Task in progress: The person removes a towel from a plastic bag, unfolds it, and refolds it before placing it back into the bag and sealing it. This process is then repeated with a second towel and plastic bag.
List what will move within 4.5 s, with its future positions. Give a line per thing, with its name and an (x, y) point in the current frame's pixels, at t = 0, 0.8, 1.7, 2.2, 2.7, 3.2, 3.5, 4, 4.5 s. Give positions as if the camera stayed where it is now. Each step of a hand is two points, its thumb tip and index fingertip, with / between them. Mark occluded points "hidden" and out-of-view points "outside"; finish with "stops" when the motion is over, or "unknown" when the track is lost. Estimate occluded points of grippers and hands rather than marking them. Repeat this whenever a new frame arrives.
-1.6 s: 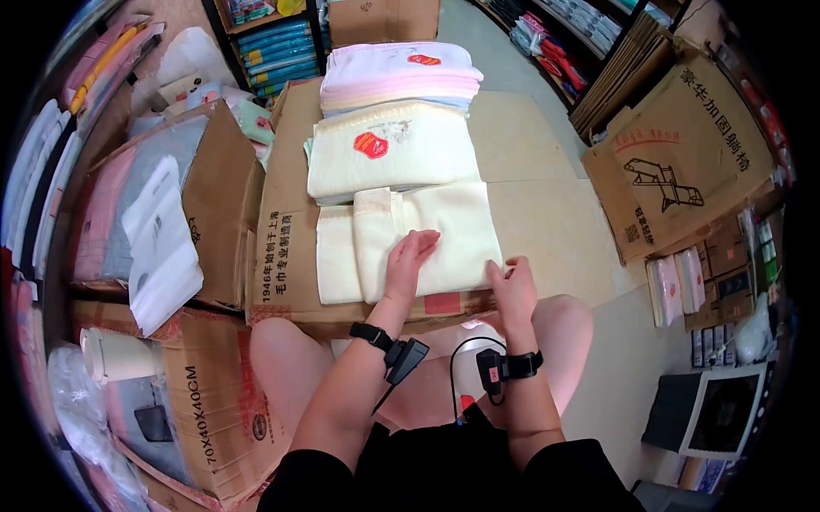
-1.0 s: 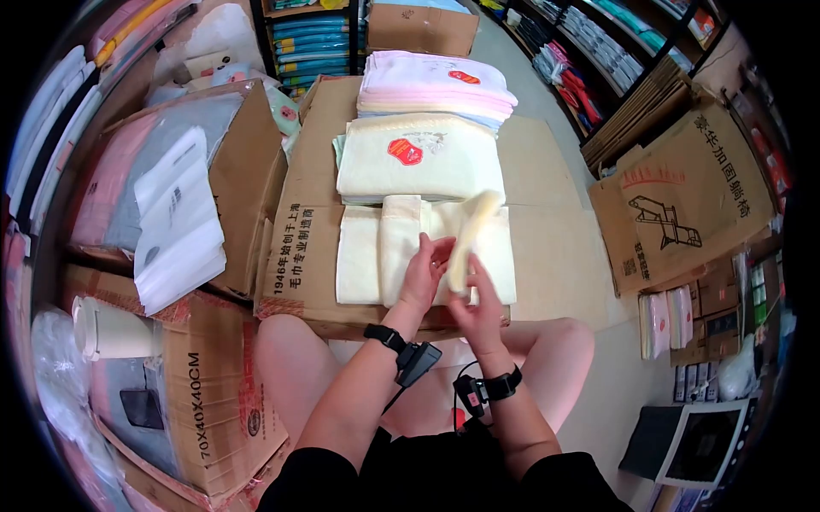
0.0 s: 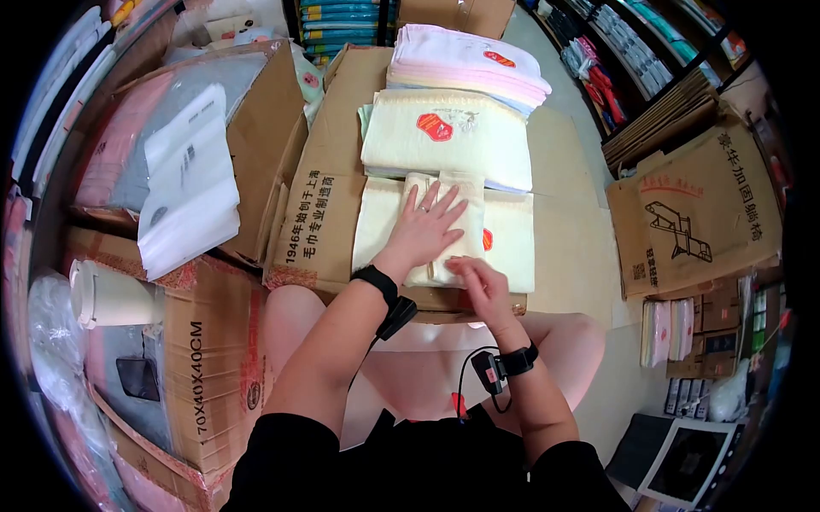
translucent plastic bag: hidden hidden (191, 168) (197, 173) (191, 179) (191, 191) (194, 184) (196, 180) (377, 326)
left hand: (458, 229)/(464, 198) (405, 250)/(402, 216) (196, 215)/(199, 202) (193, 200)/(174, 207) (183, 186)/(171, 188) (179, 166)/(174, 195) (195, 181)/(178, 198) (142, 142)/(146, 175) (440, 316)/(429, 323)
right hand: (462, 269)/(455, 260) (537, 254)/(528, 244) (503, 264)/(495, 258) (502, 264)/(493, 258) (503, 264)/(494, 259) (502, 267)/(493, 261) (499, 267)/(490, 261) (500, 267)/(491, 261) (418, 339)/(416, 334)

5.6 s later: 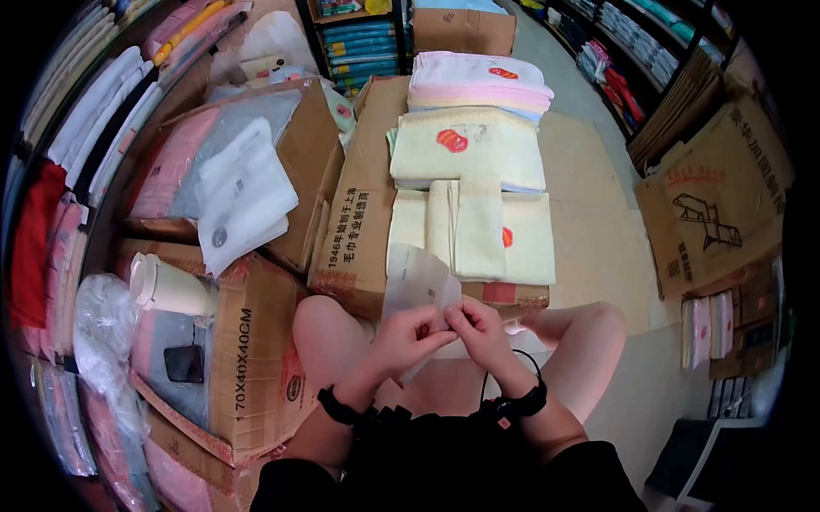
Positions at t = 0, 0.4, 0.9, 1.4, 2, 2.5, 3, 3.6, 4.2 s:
translucent plastic bag: (419, 297) (423, 322) (403, 279) (439, 304) (456, 291) (450, 281) (462, 287) (386, 248) (360, 210)
left hand: (446, 327)/(431, 333) (399, 288)/(399, 299) (420, 284)/(406, 298) (491, 340)/(471, 340) (495, 364)/(488, 354) (422, 339)/(425, 331) (460, 375)/(464, 364) (356, 262)/(354, 249) (439, 256)/(421, 246)
right hand: (449, 308)/(444, 312) (454, 319)/(453, 333) (452, 306)/(461, 302) (435, 322)/(428, 306) (439, 282)/(428, 262) (450, 272)/(449, 244) (440, 267)/(445, 231) (456, 288)/(444, 269) (483, 229)/(495, 223)

